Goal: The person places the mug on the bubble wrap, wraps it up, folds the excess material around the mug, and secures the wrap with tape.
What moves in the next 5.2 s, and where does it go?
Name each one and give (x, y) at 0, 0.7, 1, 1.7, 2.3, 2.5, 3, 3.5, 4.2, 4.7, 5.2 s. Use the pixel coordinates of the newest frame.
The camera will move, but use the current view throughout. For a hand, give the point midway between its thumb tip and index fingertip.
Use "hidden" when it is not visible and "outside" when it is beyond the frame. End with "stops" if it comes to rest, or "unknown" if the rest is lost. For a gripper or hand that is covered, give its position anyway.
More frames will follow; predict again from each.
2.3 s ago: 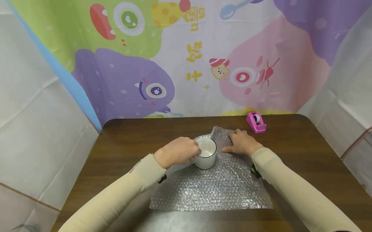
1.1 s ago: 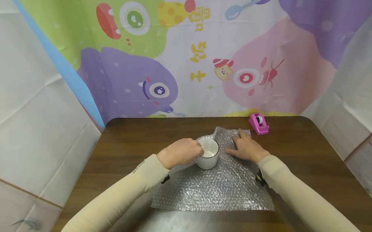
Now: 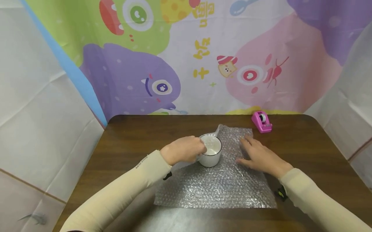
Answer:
right hand: (235, 148) (238, 160) (244, 171) (255, 191) (256, 195) (259, 190) (259, 184) (258, 182) (251, 177) (244, 173) (242, 170)

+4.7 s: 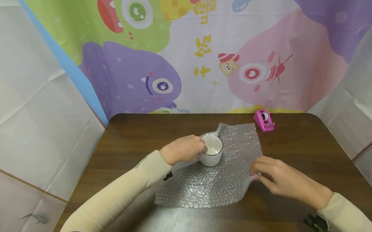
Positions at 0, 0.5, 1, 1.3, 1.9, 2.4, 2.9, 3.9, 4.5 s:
clear bubble wrap sheet: (217, 173) (216, 173) (216, 172) (216, 172) (214, 173) (213, 172) (210, 171) (206, 171) (205, 170)
right hand: (246, 173) (243, 170) (239, 166) (240, 163) (239, 159) (237, 155) (229, 150) (225, 143) (221, 141)

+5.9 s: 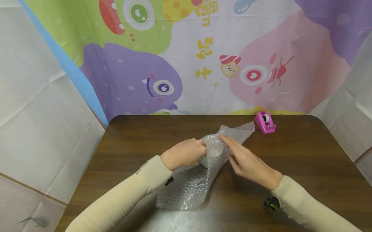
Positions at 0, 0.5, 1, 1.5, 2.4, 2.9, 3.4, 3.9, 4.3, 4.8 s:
right hand: (221, 144) (221, 142) (220, 145) (219, 152) (216, 153) (212, 150) stops

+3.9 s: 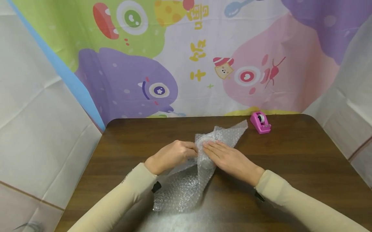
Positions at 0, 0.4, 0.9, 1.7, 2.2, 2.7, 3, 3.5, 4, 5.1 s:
left hand: (191, 153) (189, 155) (190, 156) (190, 156) (187, 154) (190, 153) (189, 159) (186, 175) (182, 188) (173, 180)

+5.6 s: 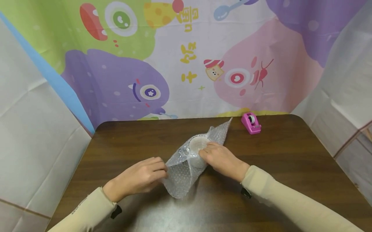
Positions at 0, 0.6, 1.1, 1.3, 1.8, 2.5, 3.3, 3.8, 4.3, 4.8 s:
clear bubble wrap sheet: (193, 162) (193, 162) (194, 161) (194, 160) (196, 160) (199, 158) (199, 156) stops
left hand: (164, 173) (168, 181) (174, 178) (176, 176) (182, 169) (190, 157) (194, 148) (196, 143) stops

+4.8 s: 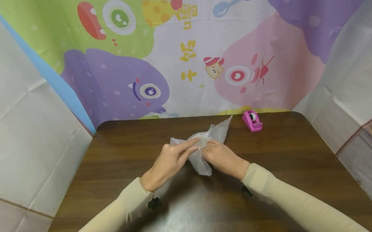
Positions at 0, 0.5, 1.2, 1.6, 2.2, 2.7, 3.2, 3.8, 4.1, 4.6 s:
left hand: (195, 143) (189, 147) (193, 159) (192, 157) (195, 156) (196, 154) stops
right hand: (204, 153) (199, 150) (197, 150) (207, 152) (211, 149) (212, 150) (210, 149) (209, 149) stops

